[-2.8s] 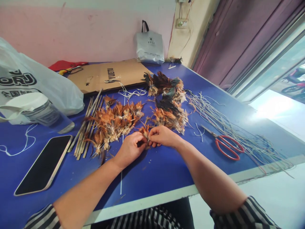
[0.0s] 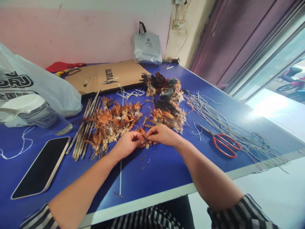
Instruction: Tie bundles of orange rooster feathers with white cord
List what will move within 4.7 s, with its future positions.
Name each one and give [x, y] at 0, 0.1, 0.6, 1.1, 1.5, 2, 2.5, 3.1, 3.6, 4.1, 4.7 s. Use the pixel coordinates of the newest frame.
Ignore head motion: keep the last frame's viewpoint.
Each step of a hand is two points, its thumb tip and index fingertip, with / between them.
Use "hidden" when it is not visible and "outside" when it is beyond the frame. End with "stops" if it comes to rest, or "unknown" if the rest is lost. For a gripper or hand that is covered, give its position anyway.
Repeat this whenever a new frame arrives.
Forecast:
left hand: [148, 142]/[144, 142] [148, 142]/[143, 142] [147, 142]/[142, 142] [148, 142]/[142, 141] [148, 143]/[142, 141] [144, 141]/[145, 137] [143, 139]/[144, 134] [143, 138]/[145, 135] [143, 138]/[145, 133] [144, 138]/[145, 134] [143, 137]/[143, 140]
right hand: [150, 139]/[146, 140] [149, 140]/[145, 142] [147, 140]/[145, 142] [150, 141]/[150, 144] [149, 143]/[148, 146] [149, 140]/[146, 141] [148, 138]/[145, 139] [146, 137]/[144, 138] [148, 137]/[143, 137] [148, 138]/[145, 139] [151, 138]/[148, 138]

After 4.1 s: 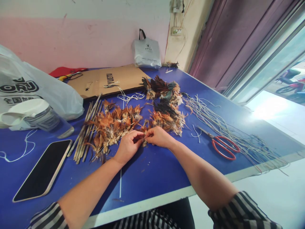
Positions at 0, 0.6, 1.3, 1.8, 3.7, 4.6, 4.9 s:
left hand: [143, 140]/[145, 137] [143, 140]/[143, 142] [142, 139]/[145, 139] [142, 139]/[142, 141] [143, 148]/[144, 150] [135, 141]/[136, 143] [140, 140]/[139, 144]
right hand: [148, 140]/[145, 141] [150, 141]/[148, 141] [150, 140]/[148, 141] [148, 140]/[147, 142] [148, 143]/[146, 146] stops

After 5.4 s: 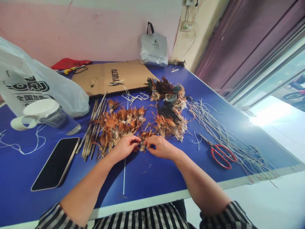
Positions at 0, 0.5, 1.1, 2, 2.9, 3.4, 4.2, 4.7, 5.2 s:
left hand: [139, 145]/[141, 143] [140, 144]/[141, 147] [145, 142]/[143, 144] [146, 143]/[145, 145] [148, 146]/[148, 148] [149, 146]/[147, 147] [147, 148]/[146, 150] [148, 147]/[146, 147] [148, 148]/[143, 147]

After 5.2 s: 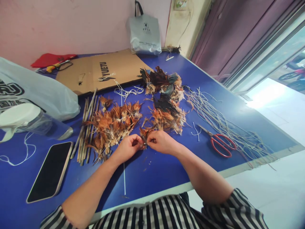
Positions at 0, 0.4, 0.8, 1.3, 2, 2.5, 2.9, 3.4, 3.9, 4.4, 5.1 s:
left hand: [146, 146]/[142, 145] [147, 144]/[144, 144] [146, 146]/[145, 144] [145, 144]/[143, 144] [144, 144]/[141, 143] [144, 143]/[141, 142] [144, 144]/[141, 137] [145, 142]/[140, 139] [145, 145]/[143, 143] [144, 142]/[142, 141] [146, 144]/[144, 144]

